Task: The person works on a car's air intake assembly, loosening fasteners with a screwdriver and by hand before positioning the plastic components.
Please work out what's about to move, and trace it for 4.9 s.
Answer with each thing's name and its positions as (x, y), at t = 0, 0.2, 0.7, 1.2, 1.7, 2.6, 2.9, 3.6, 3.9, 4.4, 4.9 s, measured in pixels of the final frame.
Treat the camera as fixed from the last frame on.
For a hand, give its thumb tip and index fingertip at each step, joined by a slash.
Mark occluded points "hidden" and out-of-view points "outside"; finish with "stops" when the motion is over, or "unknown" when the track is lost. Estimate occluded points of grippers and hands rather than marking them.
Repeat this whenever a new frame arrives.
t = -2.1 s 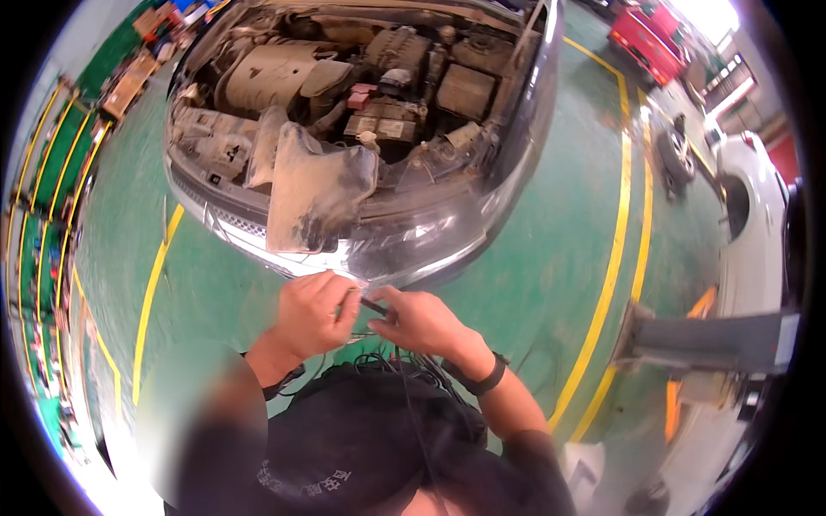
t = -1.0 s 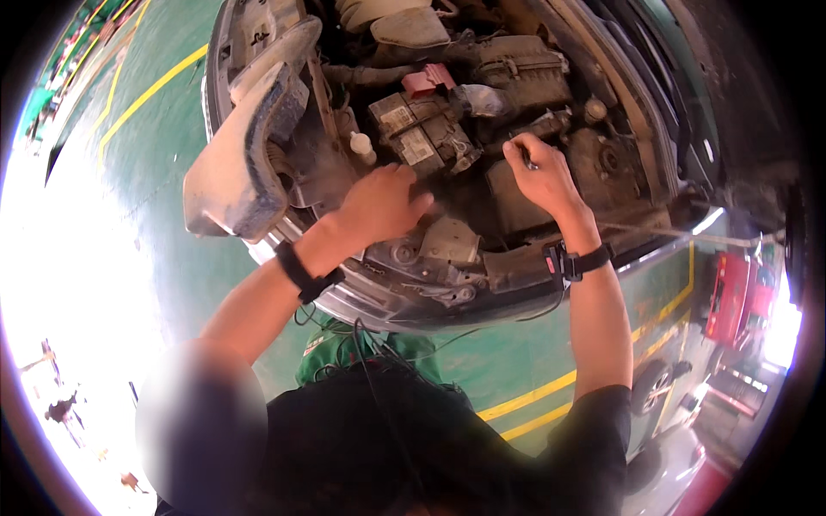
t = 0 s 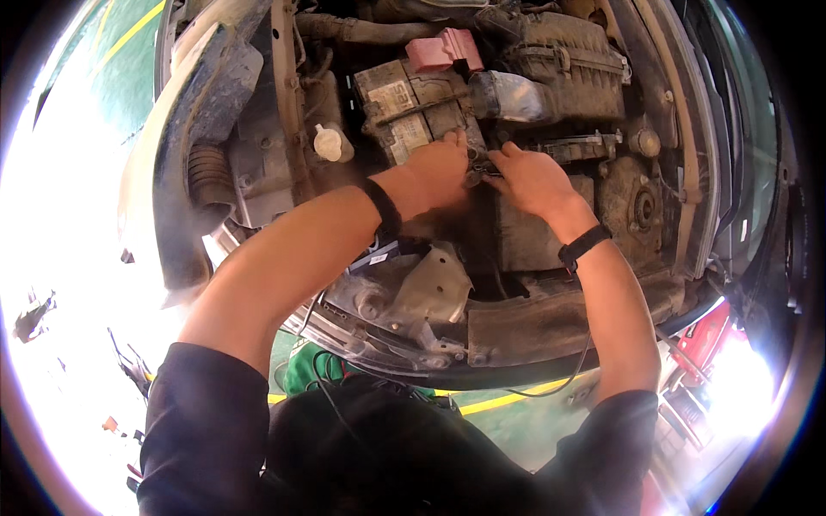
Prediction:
small metal ratchet wrench: hidden hidden hidden hidden (532, 140) (511, 167) (509, 164) (506, 159) (502, 154) (491, 161) (464, 120)
left hand: (459, 194)/(456, 130) (458, 194)/(456, 132) (448, 189)/(459, 133) (440, 194)/(435, 180) (444, 196)/(433, 195) (469, 166)/(481, 134) (472, 161)/(480, 142) (484, 154)/(478, 141) (483, 154)/(481, 136) (481, 158)/(488, 140) (477, 155)/(464, 148)
right hand: (493, 180)/(500, 160) (488, 179)/(498, 159) (483, 190)/(488, 173) (493, 179)/(490, 169) (517, 145)/(520, 158) (515, 173)/(511, 157) (511, 171)/(509, 159) (523, 177)/(519, 155) (524, 184)/(517, 158) (506, 202)/(496, 179) (472, 122)/(475, 110)

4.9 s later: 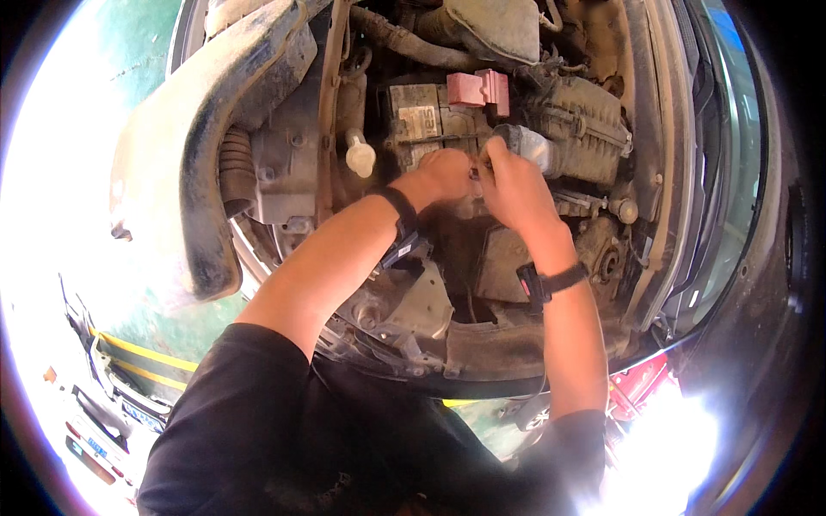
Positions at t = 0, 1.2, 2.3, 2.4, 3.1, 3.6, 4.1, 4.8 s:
small metal ratchet wrench: (484, 163) (491, 205) (468, 134) (474, 134) (472, 146) (476, 156) (471, 154) (481, 185)
left hand: (479, 189)/(467, 178) (477, 192)/(490, 175) (464, 175)/(456, 171) (469, 176)/(459, 174) (470, 122)/(461, 125) (481, 145)/(465, 144) (480, 120)/(466, 127) (490, 214)/(490, 200)
right hand: (490, 166)/(496, 156) (497, 242)/(496, 225) (478, 143)/(484, 140) (474, 155)/(484, 153) (475, 178)/(480, 174) (478, 181)/(480, 174) (478, 177)/(481, 174) (479, 188)/(478, 173)

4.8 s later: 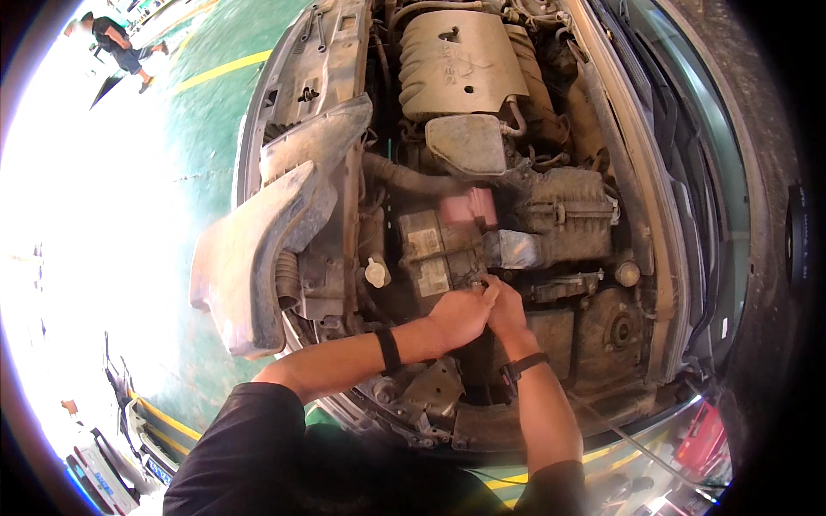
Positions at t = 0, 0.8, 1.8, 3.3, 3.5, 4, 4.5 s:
small metal ratchet wrench: (483, 286) (485, 268) (492, 276) (478, 259) (479, 260) (479, 252) (486, 251)
left hand: (489, 309)/(487, 297) (481, 262)/(475, 257) (489, 273)/(482, 262) (477, 235)/(461, 239) (479, 231)/(464, 236) (476, 222)/(464, 228) (490, 227)/(473, 232)

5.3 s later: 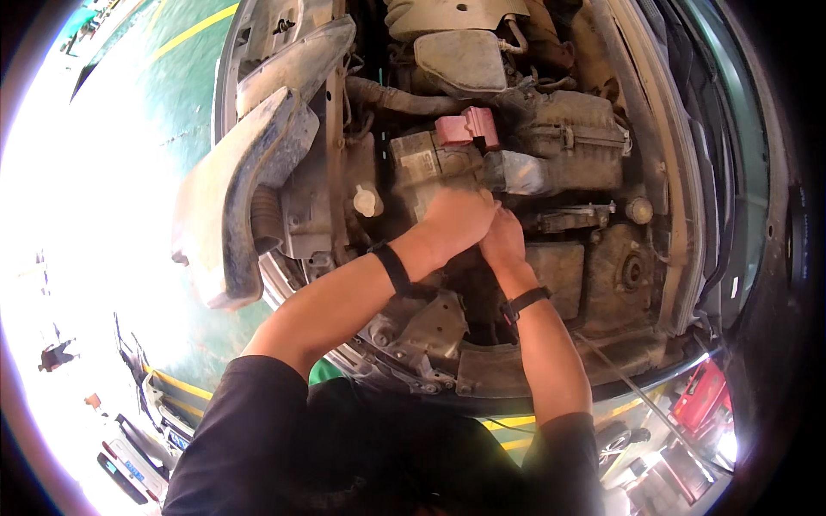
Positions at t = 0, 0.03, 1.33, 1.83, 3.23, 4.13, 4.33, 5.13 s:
small metal ratchet wrench: (494, 206) (493, 207) (484, 192) (483, 188) (485, 204) (360, 353) (330, 360) (193, 307)
left hand: (493, 210)/(474, 208) (495, 210)/(475, 208) (491, 180)/(470, 178) (489, 174)/(467, 176) (482, 199)/(453, 189) (345, 365)/(340, 365) (319, 371)/(320, 366) (198, 299)/(213, 307)
right hand: (481, 216)/(482, 208) (481, 217)/(483, 207) (478, 207)/(483, 212) (476, 206)/(483, 211) (466, 243)/(492, 227) (462, 236)/(492, 228) (464, 234)/(493, 227) (466, 260)/(480, 252)

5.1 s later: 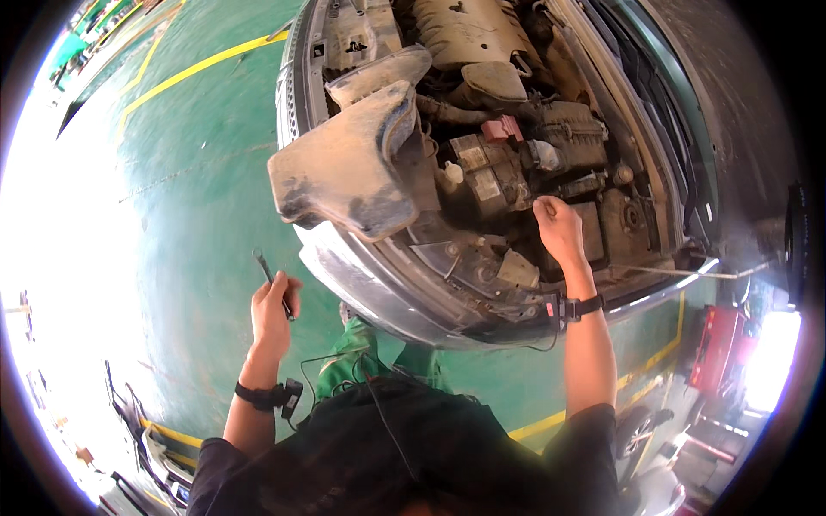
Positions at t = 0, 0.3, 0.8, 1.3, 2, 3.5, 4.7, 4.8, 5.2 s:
small metal ratchet wrench: (272, 284) (257, 220) (276, 223) (280, 190) (291, 135) hidden hidden hidden hidden
dusty plastic air intake duct: (351, 155) (351, 155) (360, 138) (358, 145) (425, 88) (453, 123) (503, 146) stops
left hand: (282, 273)/(297, 284) (256, 207)/(275, 211) (268, 178)/(298, 204) (270, 135)/(281, 143) (295, 88)/(322, 121) (435, 130)/(438, 139) (480, 139)/(474, 153) (480, 139)/(474, 153) (475, 140)/(464, 157)
right hand: (536, 202)/(540, 202) (452, 217)/(459, 211) (377, 197)/(384, 191) (359, 243)/(362, 225) (349, 205)/(395, 207) (516, 218)/(510, 213) (509, 189)/(510, 201) (509, 188)/(511, 199) (502, 189)/(517, 205)

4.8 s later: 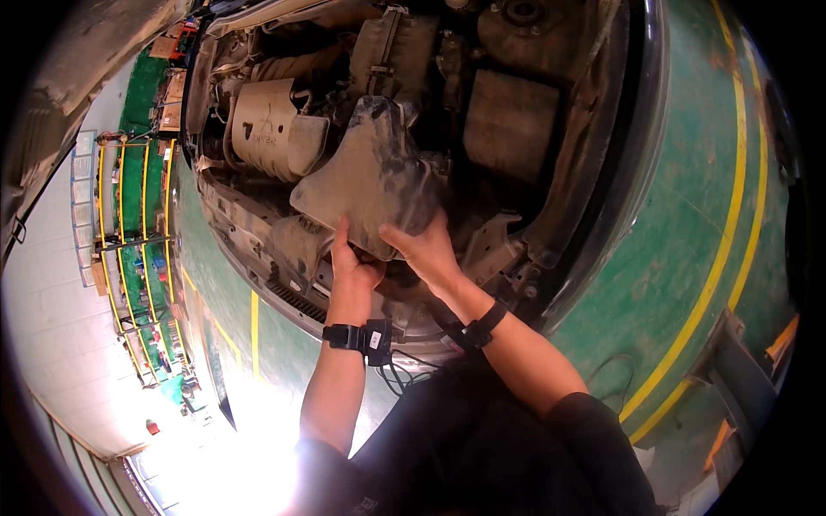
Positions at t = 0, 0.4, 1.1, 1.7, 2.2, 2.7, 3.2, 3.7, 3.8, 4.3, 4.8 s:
small metal ratchet wrench: hidden hidden (305, 324) hidden hidden hidden hidden (296, 278) (305, 279) (288, 263) (280, 260)
dusty plastic air intake duct: (361, 183) (362, 185) (355, 190) (324, 194) (302, 188) (292, 171) (340, 190) (365, 198) (368, 202) (359, 211) (360, 213)
left hand: (342, 214)/(363, 211) (338, 225)/(359, 230) (292, 306)/(303, 331) (266, 284)/(279, 281) (259, 273)/(267, 268) (252, 265)/(259, 259) (269, 276)/(273, 267) (315, 283)/(307, 279) (320, 279)/(313, 280) (300, 265)/(301, 272) (288, 258)/(294, 264)
right hand: (386, 227)/(420, 199) (385, 233)/(425, 199) (376, 252)/(422, 213) (343, 249)/(407, 211) (319, 248)/(398, 208) (317, 243)/(397, 202) (368, 251)/(435, 216) (412, 224)/(435, 211) (427, 217)/(444, 209) (458, 200)/(464, 196) (470, 194)/(476, 193)

